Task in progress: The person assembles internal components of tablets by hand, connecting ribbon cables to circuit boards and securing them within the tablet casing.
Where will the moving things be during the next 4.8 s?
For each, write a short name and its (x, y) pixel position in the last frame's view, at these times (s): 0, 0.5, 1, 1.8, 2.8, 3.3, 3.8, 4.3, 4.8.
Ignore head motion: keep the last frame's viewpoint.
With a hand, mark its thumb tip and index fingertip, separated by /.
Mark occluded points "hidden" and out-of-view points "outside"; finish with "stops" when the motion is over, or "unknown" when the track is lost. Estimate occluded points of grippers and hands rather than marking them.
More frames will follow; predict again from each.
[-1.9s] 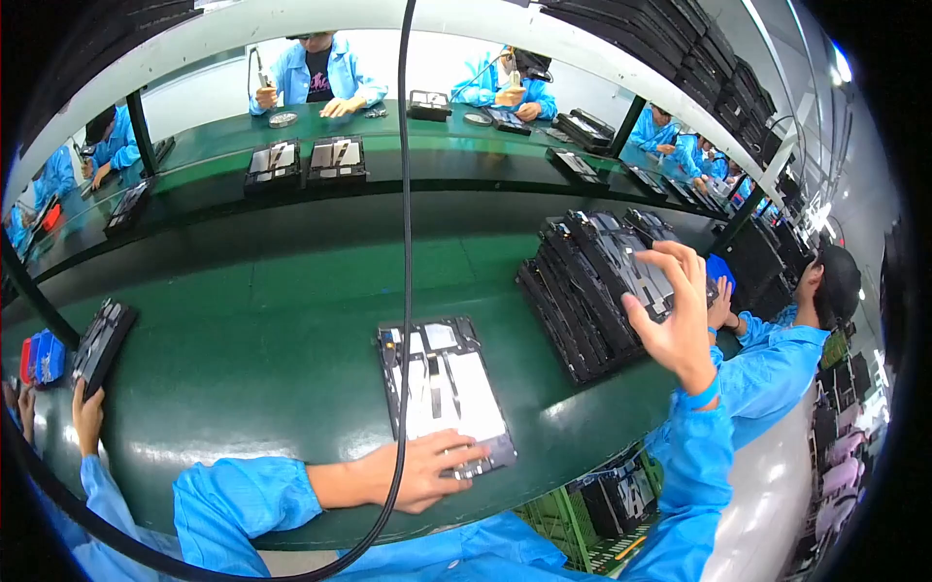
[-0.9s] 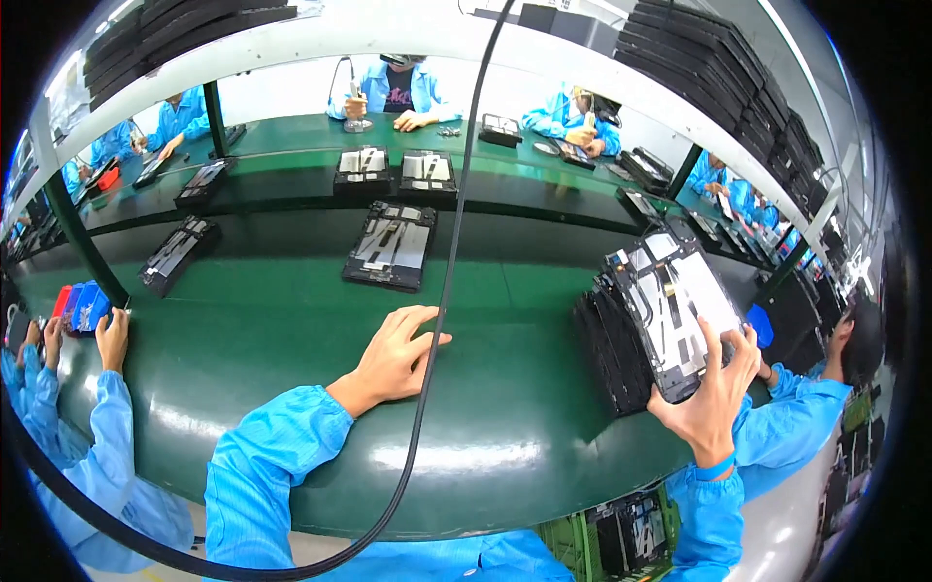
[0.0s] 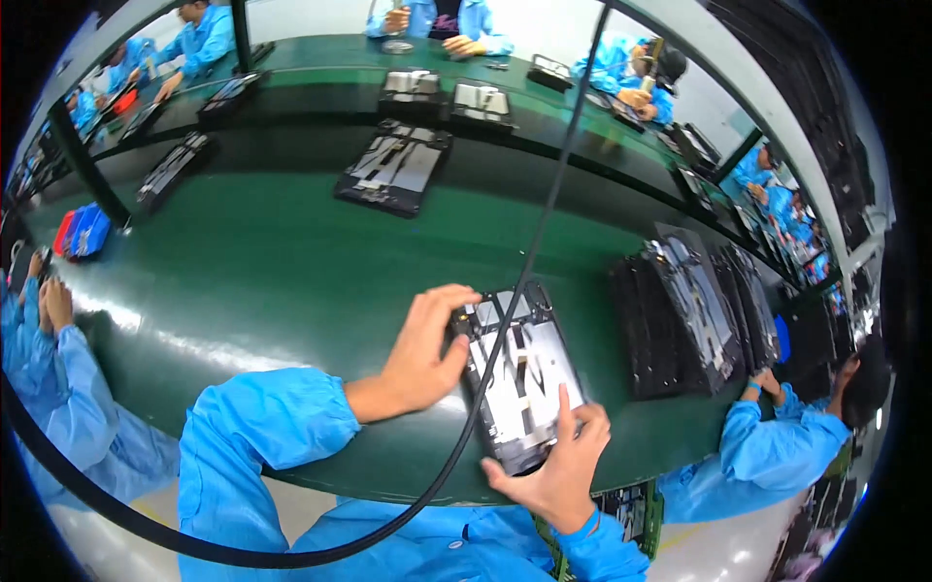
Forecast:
open tablet assembly: (521, 378) (486, 393) stops
left hand: (456, 338)/(473, 297) (430, 338)/(458, 292) (430, 359)/(474, 306) (433, 354)/(477, 301) unknown
right hand: (488, 469)/(563, 390) (481, 328)/(477, 296) (487, 329)/(495, 326) (495, 356)/(510, 352) (482, 356)/(500, 356) (488, 353)/(507, 355) (484, 360)/(501, 362) (488, 348)/(504, 350) (493, 356)/(505, 355)

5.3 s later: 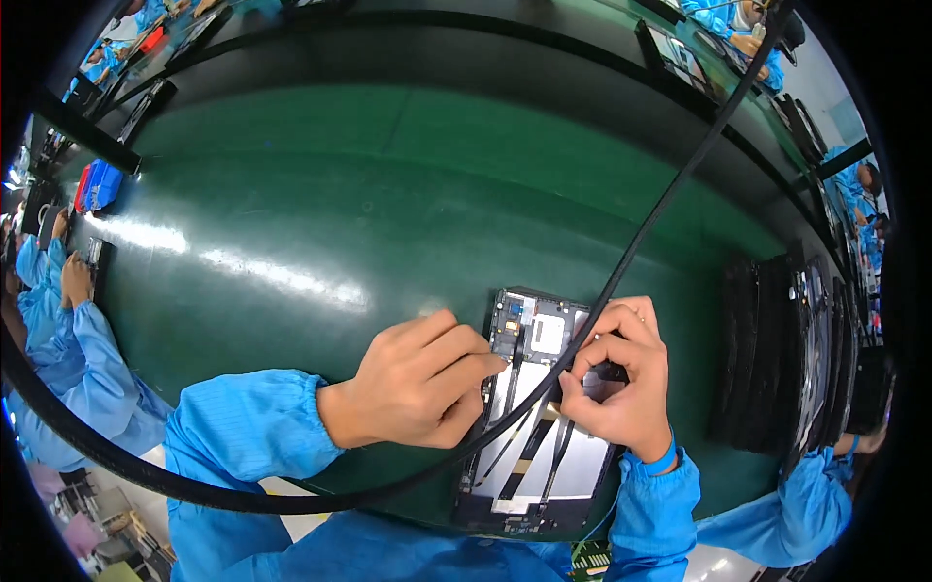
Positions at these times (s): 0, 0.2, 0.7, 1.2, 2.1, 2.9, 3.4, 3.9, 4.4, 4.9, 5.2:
left hand: (464, 380)/(498, 363) (471, 394)/(499, 367) (478, 387)/(519, 378) (487, 420)/(529, 411) (486, 405)/(525, 396) (544, 447)/(571, 424) (552, 436)/(580, 407) (548, 436)/(587, 405) (548, 433)/(590, 406) (553, 435)/(576, 413) (558, 422)/(569, 409)
right hand: (570, 380)/(583, 379) (571, 386)/(582, 382) (574, 379)/(587, 378) (585, 372)/(601, 373) (596, 373)/(610, 374) (605, 367)/(616, 366) (605, 373)/(615, 371) (601, 374)/(615, 374) (601, 375)/(615, 375) (598, 370)/(613, 372) (590, 342)/(598, 334)

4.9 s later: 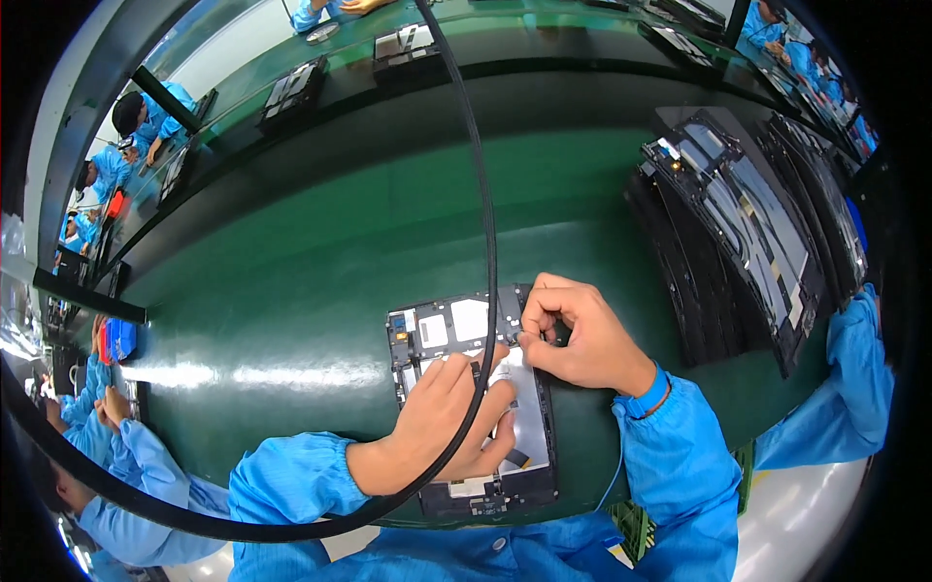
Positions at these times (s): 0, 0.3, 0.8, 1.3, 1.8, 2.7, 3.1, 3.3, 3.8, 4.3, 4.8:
left hand: (501, 418)/(508, 391) (498, 405)/(496, 389) (489, 409)/(487, 390) (501, 410)/(484, 395) (502, 420)/(486, 403) (429, 361)/(445, 359) (415, 457)/(402, 446) (420, 463)/(407, 452) (423, 470)/(413, 459) (419, 470)/(417, 455) (429, 482)/(420, 456)
right hand: (521, 346)/(537, 342) (495, 325)/(503, 315) (497, 330)/(497, 316) (525, 345)/(481, 297) (531, 352)/(485, 292) (524, 319)/(503, 274) (457, 436)/(441, 416) (460, 434)/(450, 421) (479, 434)/(480, 427) (459, 407)/(457, 401) (455, 404)/(449, 396)

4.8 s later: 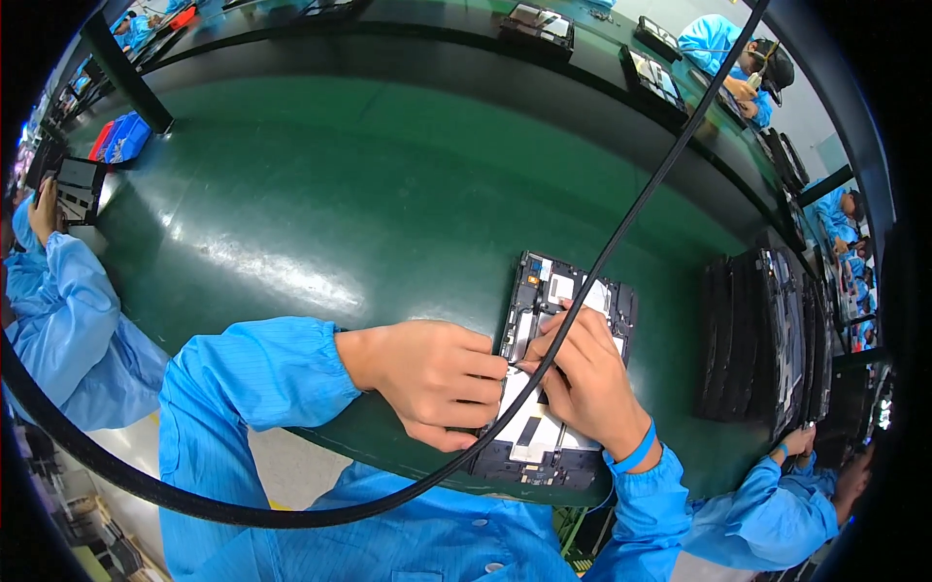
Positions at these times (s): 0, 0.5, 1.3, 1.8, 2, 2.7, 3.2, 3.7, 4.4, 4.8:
left hand: (472, 435)/(475, 405) (472, 427)/(485, 390) (478, 422)/(473, 391) (472, 413)/(486, 371) (479, 405)/(484, 367) (475, 403)/(484, 365) (489, 380)/(491, 345) (498, 356)/(497, 321) (483, 362)/(498, 326) (490, 355)/(498, 326)
right hand: (526, 365)/(534, 355) (529, 357)/(535, 350) (552, 352)/(547, 338) (557, 335)/(550, 323) (551, 329)/(550, 319) (527, 308)/(537, 303) (525, 314)/(533, 305) (523, 309)/(527, 304) (527, 304)/(534, 302) (528, 302)/(536, 299)

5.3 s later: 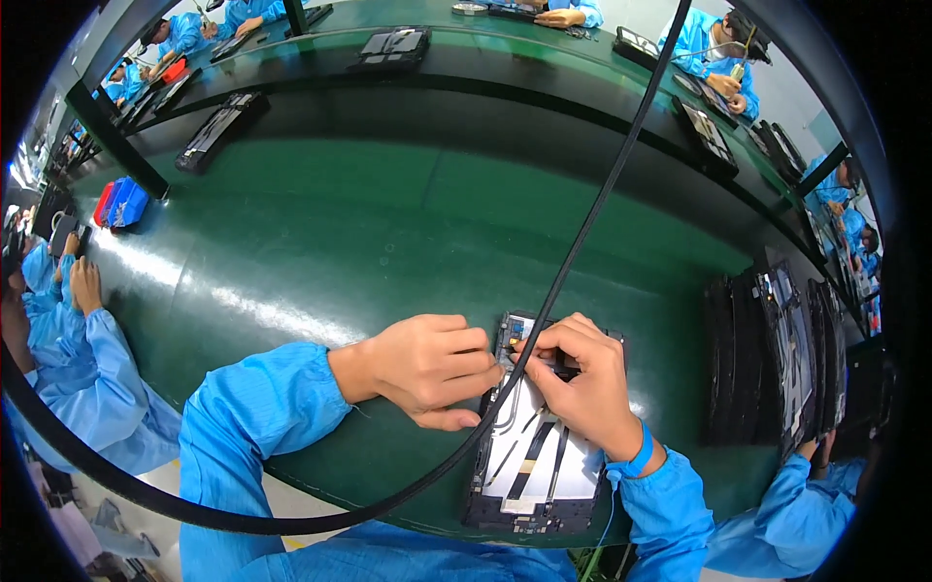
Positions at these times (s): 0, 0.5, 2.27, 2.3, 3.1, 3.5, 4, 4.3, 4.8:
open tablet assembly: (545, 422) (544, 424) (549, 433) (549, 434) (557, 367) (479, 155) stops
open tablet assembly: (786, 349) (786, 349) (786, 349) (786, 349) (776, 329) (767, 319) (649, 318) (572, 334) (557, 336)
left hand: (477, 420)/(496, 372) (481, 406)/(495, 373) (497, 378)/(498, 365) (494, 376)/(496, 363) (500, 449)/(544, 456) (500, 310)/(529, 296) unknown
right hand: (521, 361)/(523, 350) (522, 358)/(525, 349) (535, 344)/(533, 338) (539, 340)/(538, 334) (753, 422)/(802, 343) (751, 400)/(794, 327) (653, 429)/(726, 321) (587, 423)/(647, 313) (555, 431)/(625, 333)

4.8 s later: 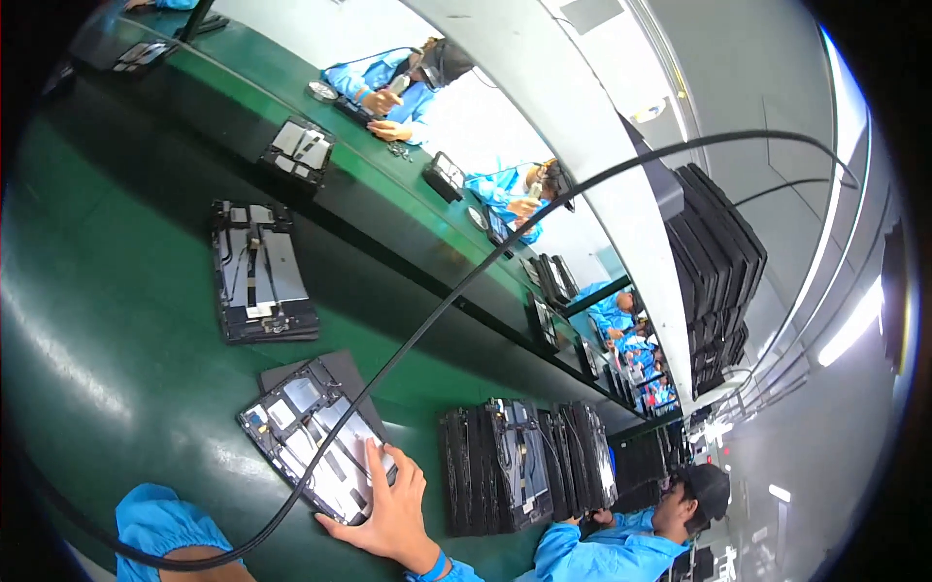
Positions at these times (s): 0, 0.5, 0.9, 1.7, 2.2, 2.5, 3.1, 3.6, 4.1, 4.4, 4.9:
open tablet assembly: (313, 439) (331, 445) (337, 461) (309, 457) (312, 487) (309, 480) (307, 509) stops
left hand: outside/(592, 528) (378, 544)/(535, 521) (296, 555)/(493, 533) outside (248, 453)/(258, 403) (274, 424)/(284, 371) (280, 430)/(298, 397) (254, 473)/(296, 419) (255, 480)/(298, 422) (256, 479)/(304, 421) (254, 470)/(293, 418)
right hand: (321, 515)/(371, 441) (322, 524)/(368, 456) (326, 536)/(369, 470) (304, 524)/(339, 468) (340, 496)/(378, 448) (353, 461)/(379, 433) (352, 437)/(355, 433) (305, 437)/(310, 429) (305, 442)/(312, 441) (318, 471)/(323, 466) (324, 484)/(328, 476)

